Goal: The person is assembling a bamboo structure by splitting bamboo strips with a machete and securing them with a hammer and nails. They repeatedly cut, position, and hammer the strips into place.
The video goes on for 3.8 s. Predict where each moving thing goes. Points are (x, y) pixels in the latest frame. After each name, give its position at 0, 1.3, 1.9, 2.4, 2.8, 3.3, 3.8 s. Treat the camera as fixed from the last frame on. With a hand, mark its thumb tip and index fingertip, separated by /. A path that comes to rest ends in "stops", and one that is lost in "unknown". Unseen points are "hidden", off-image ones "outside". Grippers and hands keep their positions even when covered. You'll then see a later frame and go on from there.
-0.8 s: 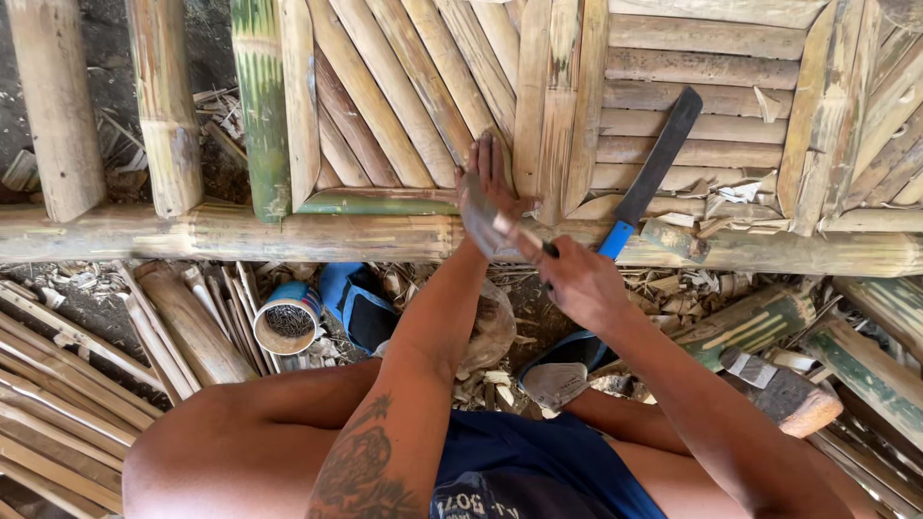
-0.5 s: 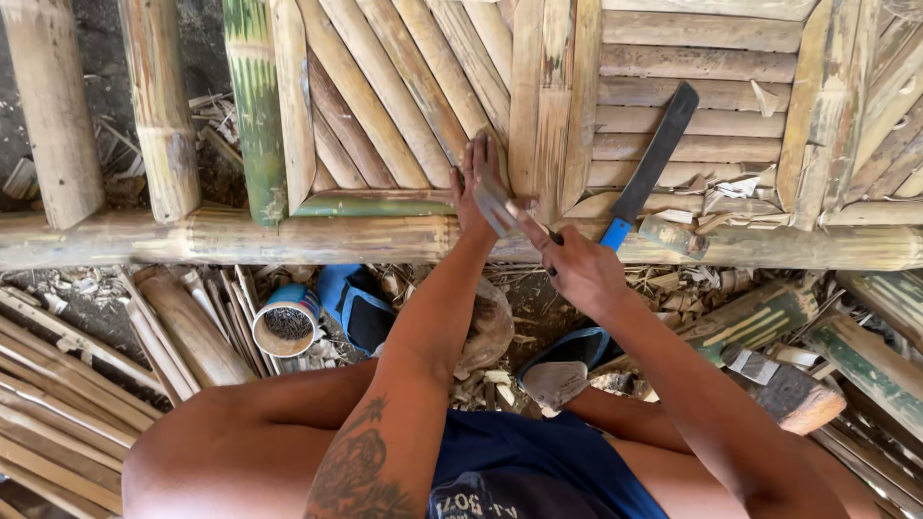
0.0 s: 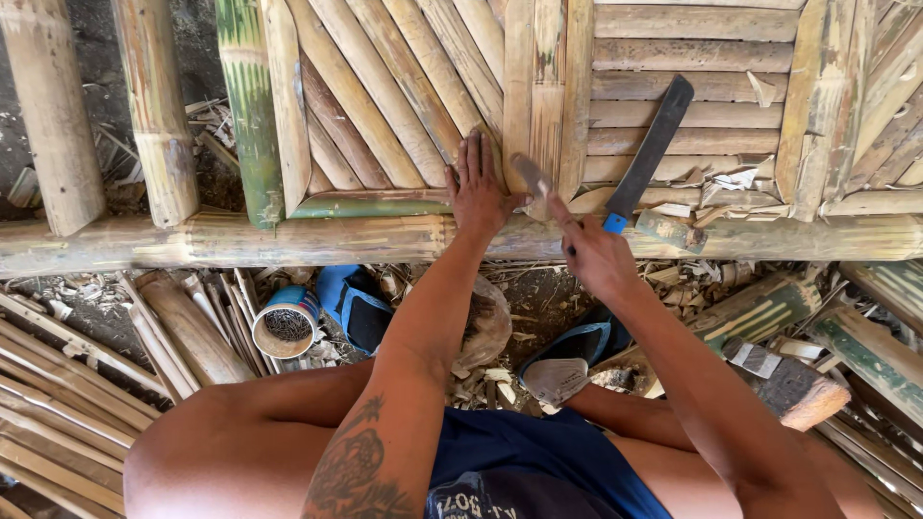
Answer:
claw hammer: (552, 205) (760, 289) (761, 290) (611, 242) (576, 232) (568, 233) (666, 204)
short bamboo piece: (671, 231) (726, 240) (803, 192) (552, 204) (549, 200) (549, 210) (589, 206)
left hand: (529, 201)/(481, 135) (647, 240)/(676, 219) (725, 217)/(724, 183) (527, 201)/(519, 220) (527, 196)/(526, 213) (530, 213)/(515, 229) (551, 215)/(535, 195)
right hand: (569, 242)/(557, 186) (727, 293)/(719, 298) (728, 299)/(727, 297) (602, 277)/(601, 263) (565, 260)/(568, 250) (566, 260)/(570, 250) (628, 224)/(655, 228)

